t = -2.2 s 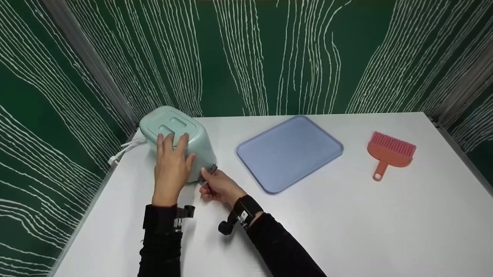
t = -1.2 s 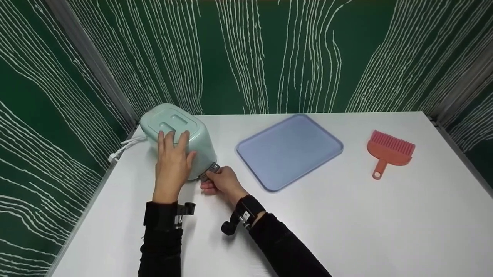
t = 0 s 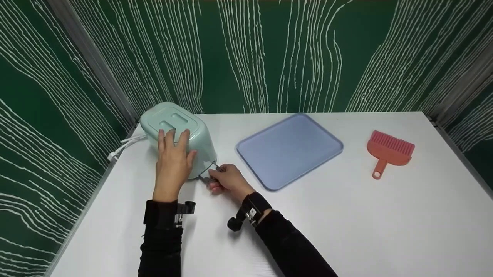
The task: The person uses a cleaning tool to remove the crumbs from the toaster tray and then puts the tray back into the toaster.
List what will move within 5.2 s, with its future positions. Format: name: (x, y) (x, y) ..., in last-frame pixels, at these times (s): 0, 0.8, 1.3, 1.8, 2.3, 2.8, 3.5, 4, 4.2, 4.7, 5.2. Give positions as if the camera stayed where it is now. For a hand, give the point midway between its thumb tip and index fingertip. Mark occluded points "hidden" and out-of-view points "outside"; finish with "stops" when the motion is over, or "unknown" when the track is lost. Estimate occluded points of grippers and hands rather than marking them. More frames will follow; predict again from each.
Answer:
metal toaster crumb tray: (210, 172) (211, 173) (212, 175) (213, 175) (214, 176) (216, 177) (219, 180) (221, 181) (222, 182) (223, 184) (226, 187)
right hand: (222, 172) (222, 175) (224, 176) (226, 178) (230, 182) (234, 184) (239, 187) (243, 190) (244, 191) (246, 195) (250, 197)

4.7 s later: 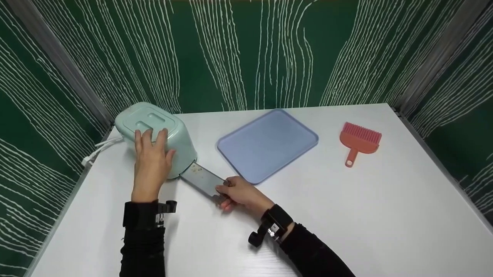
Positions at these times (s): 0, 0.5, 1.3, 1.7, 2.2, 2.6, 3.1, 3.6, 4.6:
metal toaster crumb tray: (204, 181) (207, 183) (219, 177) (228, 167) (237, 156) (245, 150) (254, 141) (258, 137) (258, 137)
left hand: (180, 140) (180, 139) (180, 140) (180, 139) (180, 139) (180, 140) (186, 138) (207, 137) (257, 151)
right hand: (228, 190) (231, 192) (244, 188) (252, 177) (261, 166) (267, 162) (276, 154) stops

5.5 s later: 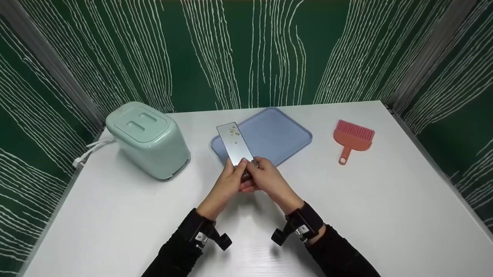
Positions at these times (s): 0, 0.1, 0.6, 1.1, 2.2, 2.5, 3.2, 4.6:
right hand: (253, 164) (252, 165) (249, 164) (249, 165) (311, 135) (341, 136) (370, 152) (358, 156)

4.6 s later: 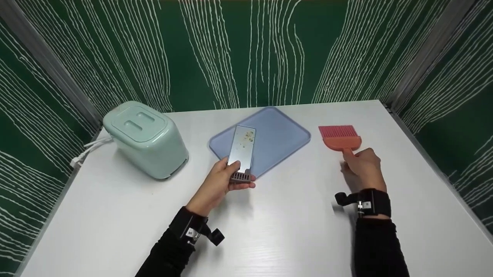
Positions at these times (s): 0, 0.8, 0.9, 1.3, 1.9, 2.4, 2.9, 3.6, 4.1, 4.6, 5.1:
metal toaster crumb tray: (242, 152) (243, 154) (243, 154) (243, 154) (241, 156) (242, 156) (243, 156) (238, 158) (232, 165) stops
pink-orange hand brush: (341, 140) (347, 136) (347, 135) (342, 128) (329, 120) (310, 116) (286, 120) (266, 131) (256, 139) (252, 143) (254, 143)
left hand: (251, 157) (252, 158) (252, 158) (251, 157) (248, 158) (246, 159) (239, 157) (239, 164) (239, 162) (239, 160) (240, 157)
right hand: (356, 155) (360, 152) (359, 151) (360, 145) (345, 139) (333, 136) (315, 139) (298, 146) (288, 152) (281, 155) (283, 155)

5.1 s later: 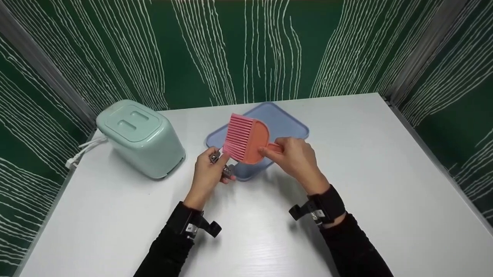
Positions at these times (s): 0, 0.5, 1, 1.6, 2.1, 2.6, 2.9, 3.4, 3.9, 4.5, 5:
metal toaster crumb tray: (229, 163) (229, 162) (229, 154) (233, 149) (235, 148) stops
pink-orange hand brush: (250, 141) (251, 140) (255, 138) (261, 135) (266, 134) (269, 134) (270, 132) (272, 132) (273, 132) (277, 132) (272, 123)
right hand: (281, 152) (282, 151) (286, 149) (292, 146) (295, 147) (297, 145) (299, 145) (299, 145) (301, 145) (304, 144) (300, 139)

